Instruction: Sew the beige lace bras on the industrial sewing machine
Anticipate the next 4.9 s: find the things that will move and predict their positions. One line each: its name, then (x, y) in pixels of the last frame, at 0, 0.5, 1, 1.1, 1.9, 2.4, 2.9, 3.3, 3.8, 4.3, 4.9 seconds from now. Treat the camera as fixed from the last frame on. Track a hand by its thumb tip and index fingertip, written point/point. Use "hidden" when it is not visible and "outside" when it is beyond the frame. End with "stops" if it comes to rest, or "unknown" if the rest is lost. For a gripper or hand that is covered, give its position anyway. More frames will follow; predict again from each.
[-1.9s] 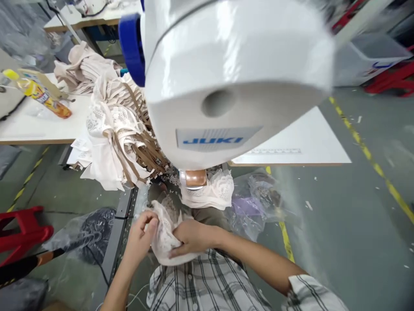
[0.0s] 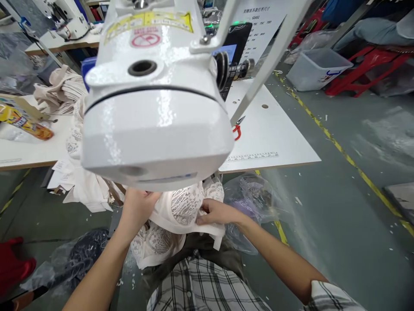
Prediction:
beige lace bra: (183, 208) (193, 210) (217, 263) (192, 229) (180, 202) (180, 203) (186, 202) (222, 213) (177, 215) (175, 207) (184, 206)
left hand: (158, 189)/(149, 201) (154, 191)/(150, 199) (214, 253)/(195, 243) (184, 211)/(167, 224) (162, 183)/(155, 185) (156, 181)/(149, 189) unknown
right hand: (198, 225)/(187, 213) (211, 209)/(211, 218) (210, 248)/(210, 256) (197, 210)/(200, 216) (184, 184)/(194, 186) (201, 187)/(189, 175) (201, 193)/(196, 192) (216, 194)/(214, 194) (185, 195)/(205, 203) (180, 188)/(195, 192) (196, 189)/(209, 196)

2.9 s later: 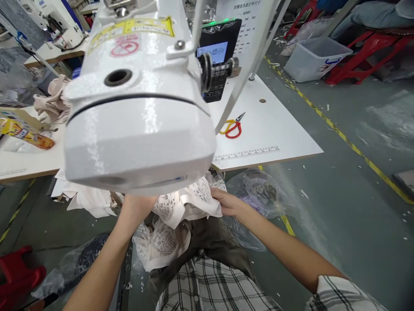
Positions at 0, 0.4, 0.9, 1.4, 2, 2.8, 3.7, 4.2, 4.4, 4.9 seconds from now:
beige lace bra: (186, 203) (213, 214) (177, 217) (175, 210) (183, 207) (193, 211) (198, 208) stops
beige lace bra: (162, 243) (162, 243) (162, 243) (162, 243) (162, 243) (162, 243) (157, 272) (187, 269) (188, 255) (178, 212)
right hand: (203, 193)/(198, 192) (216, 193)/(214, 193) (185, 196)/(206, 203) (179, 189)/(196, 193) (196, 189)/(210, 195) (232, 189)/(236, 197) unknown

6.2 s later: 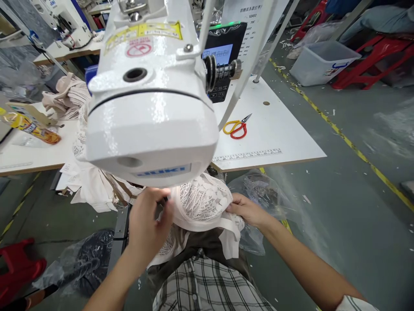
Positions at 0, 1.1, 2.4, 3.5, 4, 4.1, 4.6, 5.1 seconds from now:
beige lace bra: (201, 204) (186, 204) (193, 196) (188, 208) (188, 205) (189, 205) (188, 204) (200, 205)
left hand: (169, 201)/(169, 195) (163, 176)/(159, 182) (152, 182)/(150, 184) (166, 186)/(161, 195) (168, 215)/(158, 197) (184, 227)/(169, 203) (171, 219)/(165, 202) (169, 220)/(167, 209)
right hand: (224, 206)/(217, 213) (185, 182)/(196, 186) (214, 177)/(211, 175) (186, 183)/(196, 188) (199, 187)/(209, 195) (202, 188)/(212, 197) (212, 193)/(218, 203) (235, 194)/(235, 188)

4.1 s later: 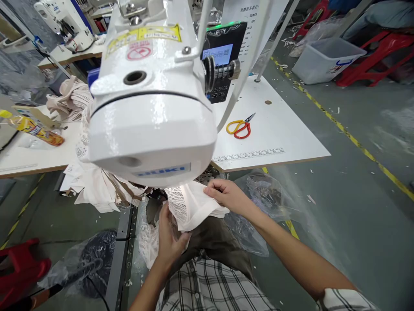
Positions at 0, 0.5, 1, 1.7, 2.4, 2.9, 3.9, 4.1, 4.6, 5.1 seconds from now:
beige lace bra: (191, 206) (190, 204) (202, 205) (202, 205) (202, 205) (202, 205) (202, 205) (202, 205) (202, 205) hidden
beige lace bra: (149, 242) (149, 242) (149, 242) (147, 261) (199, 257) (183, 209) (187, 208) (195, 206) (213, 256) (182, 200)
left hand: (186, 228)/(170, 203) (173, 220)/(167, 203) (171, 220)/(169, 210) (154, 243)/(155, 252) (205, 233)/(196, 247) (170, 190)/(162, 205) (163, 187)/(155, 198) (158, 187)/(157, 191) (226, 263)/(208, 252) (173, 183)/(167, 190)
right hand: (203, 188)/(214, 197) (214, 193)/(220, 203) (237, 194)/(237, 188) unknown

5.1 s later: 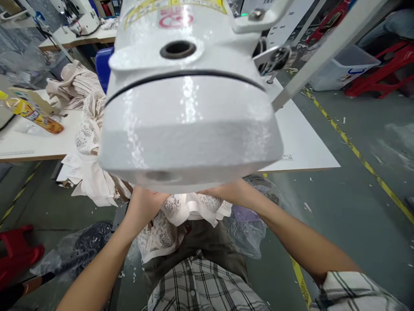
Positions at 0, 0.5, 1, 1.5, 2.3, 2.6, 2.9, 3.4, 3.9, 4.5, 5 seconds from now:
beige lace bra: (194, 208) (195, 206) (191, 203) (200, 198) (192, 214) (192, 215) (194, 211) (195, 210) (203, 201) (210, 202) (210, 202)
beige lace bra: (159, 238) (159, 238) (159, 238) (159, 238) (159, 238) (159, 238) (159, 238) (159, 238) (159, 238) (157, 241) (153, 256)
left hand: (178, 184)/(170, 190) (171, 180)/(166, 184) (168, 180)/(162, 191) (156, 184)/(154, 186) (172, 189)/(157, 203) (170, 189)/(156, 204) (160, 195)/(155, 189) (184, 226)/(173, 208) (165, 214)/(172, 197) (138, 242)/(137, 249) (153, 239)/(145, 255)
right hand: (194, 187)/(202, 192) (194, 185)/(199, 182) (218, 185)/(204, 181) (231, 176)/(226, 173) (192, 186)/(203, 194) (193, 186)/(204, 192) (202, 188)/(211, 196) (215, 191)/(226, 202) (254, 192)/(256, 200) (181, 232)/(178, 232) (159, 270)/(161, 250)

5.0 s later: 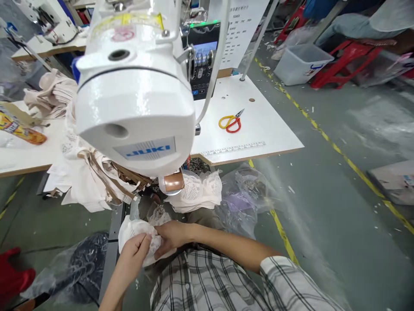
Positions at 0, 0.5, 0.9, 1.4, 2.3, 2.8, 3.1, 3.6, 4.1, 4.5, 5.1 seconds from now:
beige lace bra: (142, 238) (189, 241) (140, 184) (144, 163) (194, 190) hidden hidden hidden (137, 147) (155, 172) (172, 168)
left hand: (147, 234)/(141, 250) (186, 218)/(175, 232) (167, 187)/(159, 199) (157, 183)/(151, 196) (151, 190)/(153, 187) (187, 210)/(173, 220) (164, 183)/(142, 197) (160, 171)/(154, 178) (146, 165)/(143, 182) (155, 172)/(147, 182) (161, 207)/(158, 191)
right hand: (155, 262)/(157, 245) (209, 247)/(196, 214) (180, 185)/(192, 192) (179, 177)/(185, 179) (213, 196)/(205, 199) (200, 213)/(195, 216) (180, 183)/(188, 189) (178, 176)/(184, 177) (187, 173)/(184, 161) (201, 176)/(194, 176) (210, 175)/(206, 179)

